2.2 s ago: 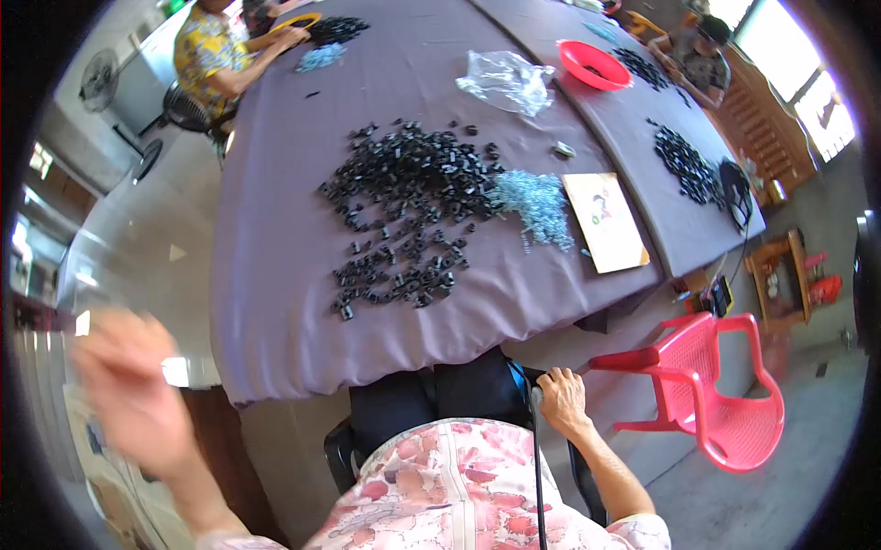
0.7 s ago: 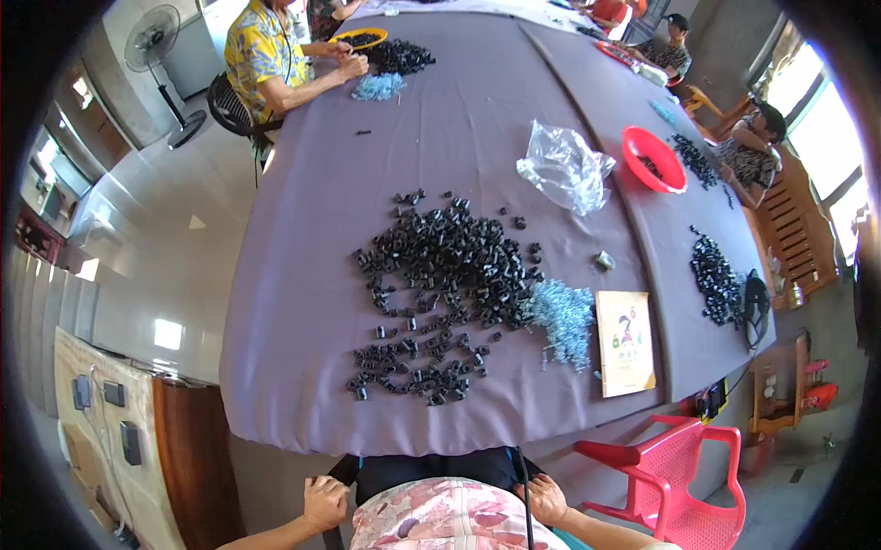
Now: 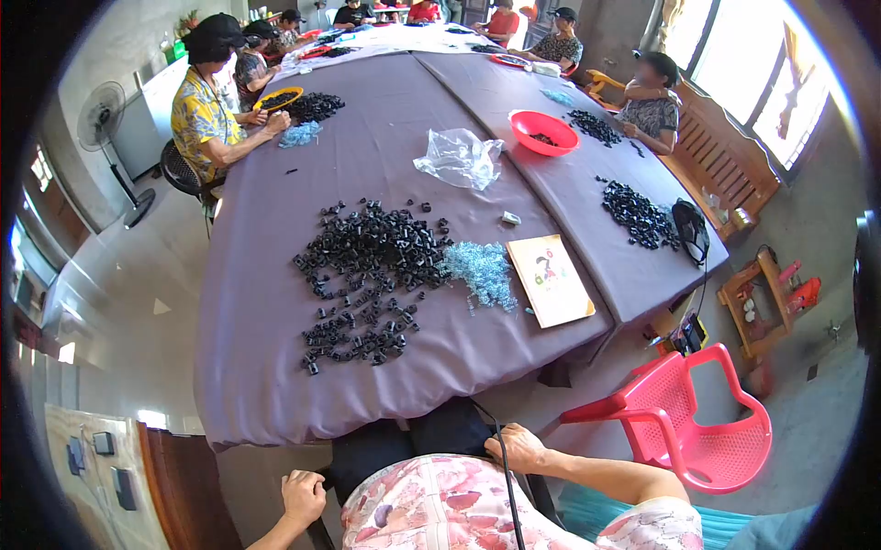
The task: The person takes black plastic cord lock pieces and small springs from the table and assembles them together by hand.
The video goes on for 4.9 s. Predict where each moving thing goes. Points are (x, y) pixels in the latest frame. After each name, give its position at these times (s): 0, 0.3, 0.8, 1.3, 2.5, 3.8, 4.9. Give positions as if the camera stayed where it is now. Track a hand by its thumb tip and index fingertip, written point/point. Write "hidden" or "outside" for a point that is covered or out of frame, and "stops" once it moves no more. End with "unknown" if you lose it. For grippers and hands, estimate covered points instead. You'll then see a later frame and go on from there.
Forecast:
left hand: (320, 486)/(321, 484) (336, 502)/(329, 495) (342, 523)/(335, 506) (352, 521)/(345, 505) (336, 542)/(341, 537) (285, 311)/(281, 302) (284, 310)/(280, 302)
right hand: (497, 454)/(496, 449) (498, 454)/(494, 449) (495, 454)/(494, 448) (490, 454)/(491, 447) (496, 450)/(496, 445) (464, 391)/(453, 393) (446, 270)/(441, 262)

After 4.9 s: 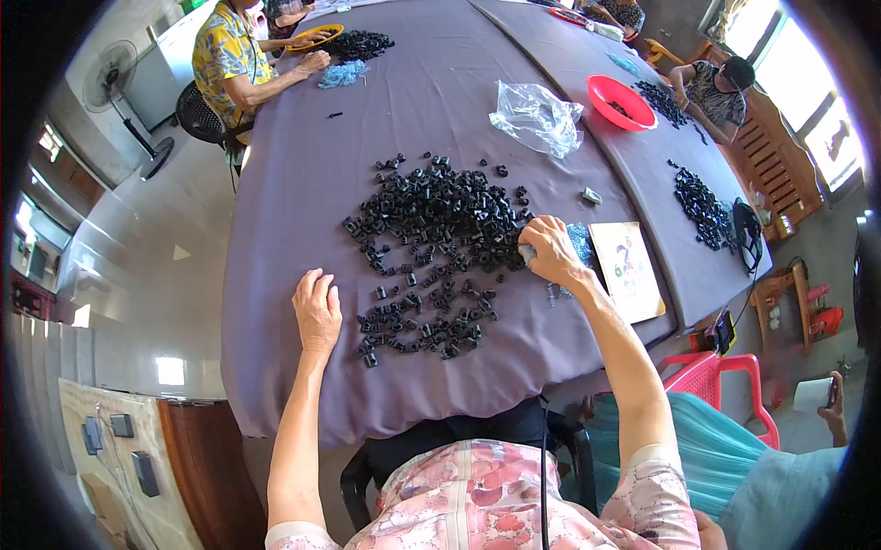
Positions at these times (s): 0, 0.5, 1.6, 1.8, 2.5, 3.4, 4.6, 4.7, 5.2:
pile of black plastic cord lock pieces: (435, 239) (435, 239) (428, 237) (421, 245) (428, 249) (422, 260) (424, 272) stops
right hand: (530, 253)/(526, 243) (545, 244)/(538, 230) (462, 185)/(459, 175) (444, 217)/(440, 206) (455, 154)/(459, 143) (397, 158)/(392, 148) (474, 208)/(482, 190) (499, 206)/(512, 194) (484, 242)/(494, 223)

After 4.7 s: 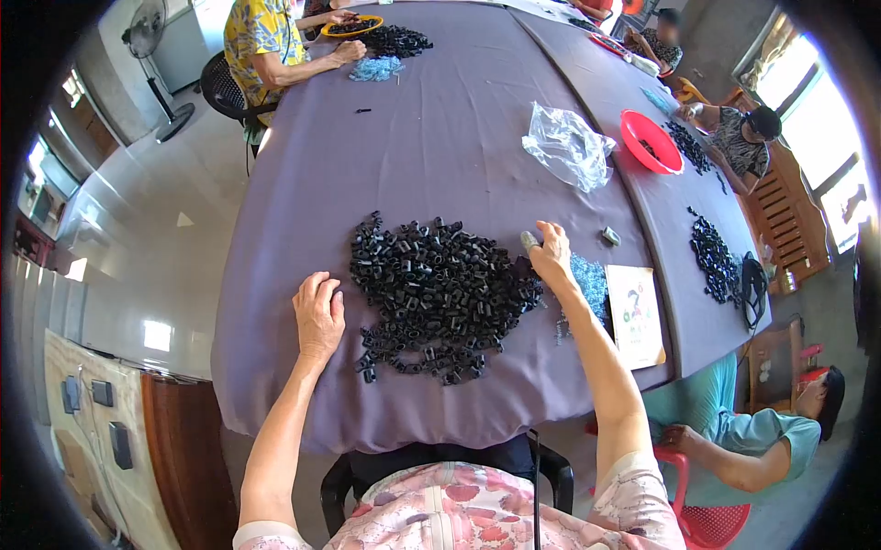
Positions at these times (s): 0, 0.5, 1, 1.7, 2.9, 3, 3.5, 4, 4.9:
right hand: (521, 235)/(535, 225) (502, 273)/(514, 254) (538, 289)/(540, 270) (541, 329)/(542, 311) (529, 298)/(524, 287) (529, 300)/(524, 293) (519, 282)/(523, 277) (533, 285)/(532, 277) (523, 287)/(524, 283)

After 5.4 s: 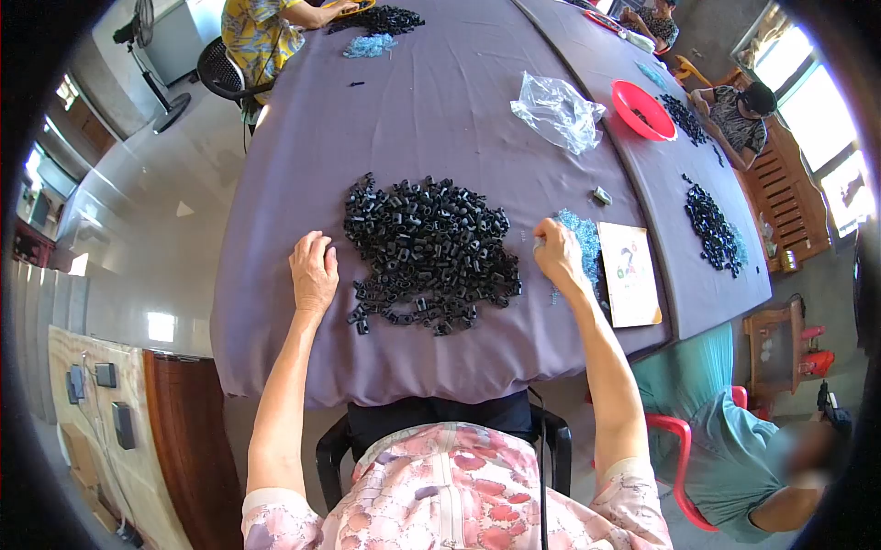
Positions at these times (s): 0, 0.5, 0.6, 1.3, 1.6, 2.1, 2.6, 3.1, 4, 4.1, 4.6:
left hand: (331, 250)/(328, 240) (331, 250)/(327, 240) (331, 250)/(327, 240) (331, 251)/(325, 240) (330, 251)/(325, 241) (328, 251)/(324, 240) (329, 251)/(325, 240) (329, 250)/(327, 240) (389, 304)/(381, 262) (405, 302)/(398, 259) (402, 295)/(399, 257)
right hand: (542, 238)/(539, 233) (520, 241)/(517, 231) (529, 240)/(526, 231) (454, 200)/(453, 194) (367, 196)/(370, 182) (348, 235)/(349, 222) (443, 252)/(447, 217) (427, 280)/(428, 242) (414, 301)/(412, 261) (412, 293)/(410, 252) (429, 261)/(413, 231)

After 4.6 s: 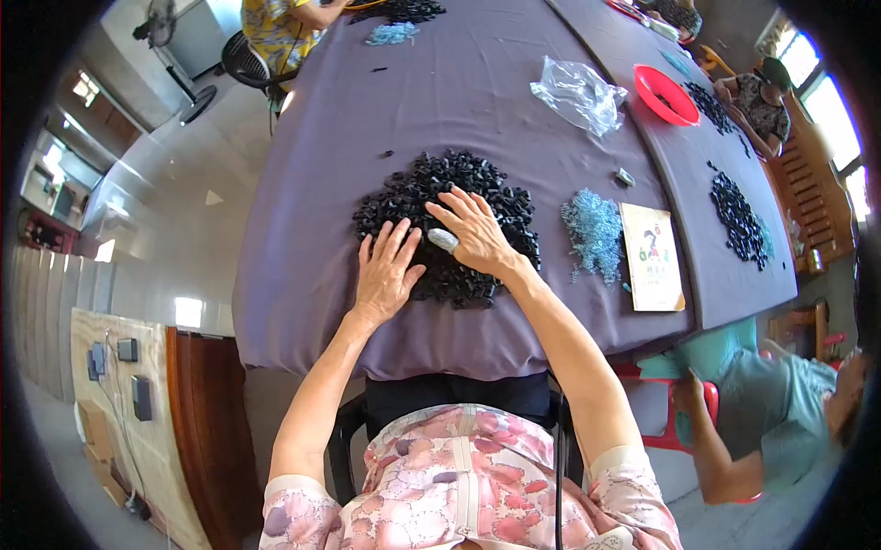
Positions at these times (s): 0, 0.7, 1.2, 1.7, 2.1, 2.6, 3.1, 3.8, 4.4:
left hand: (419, 267)/(416, 229) (407, 215)/(402, 210) (349, 252)/(353, 250) (453, 309)/(453, 301) (445, 303)/(441, 294) (443, 302)/(441, 293) (473, 316)/(482, 298) (479, 323)/(481, 308) (470, 303)/(475, 297)
right hand: (446, 234)/(430, 203) (473, 210)/(467, 195) (490, 304)/(481, 289) (502, 332)/(489, 313) (505, 331)/(493, 313) (492, 312)/(490, 297) (492, 317)/(490, 303) (504, 336)/(501, 323) (520, 296)/(519, 281)

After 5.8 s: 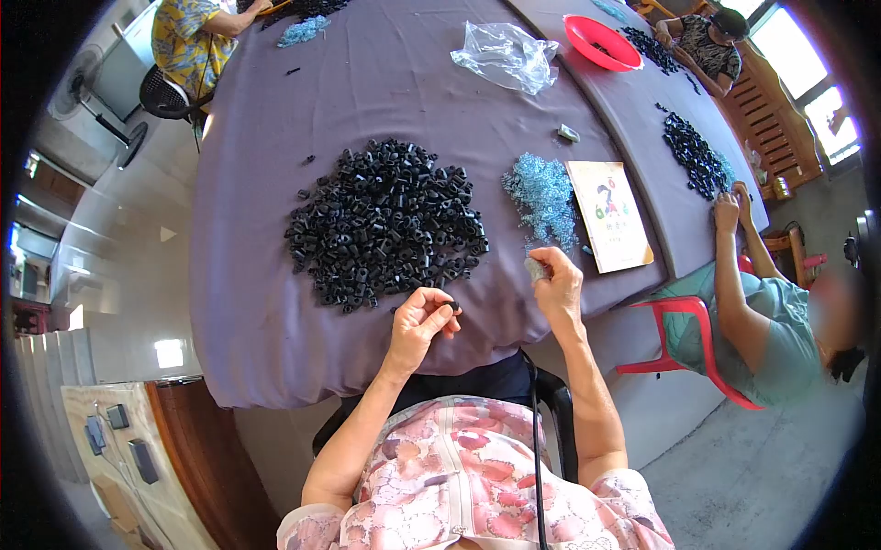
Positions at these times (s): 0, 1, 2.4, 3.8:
right hand: (538, 267)/(535, 255) (472, 322)/(462, 304) stops

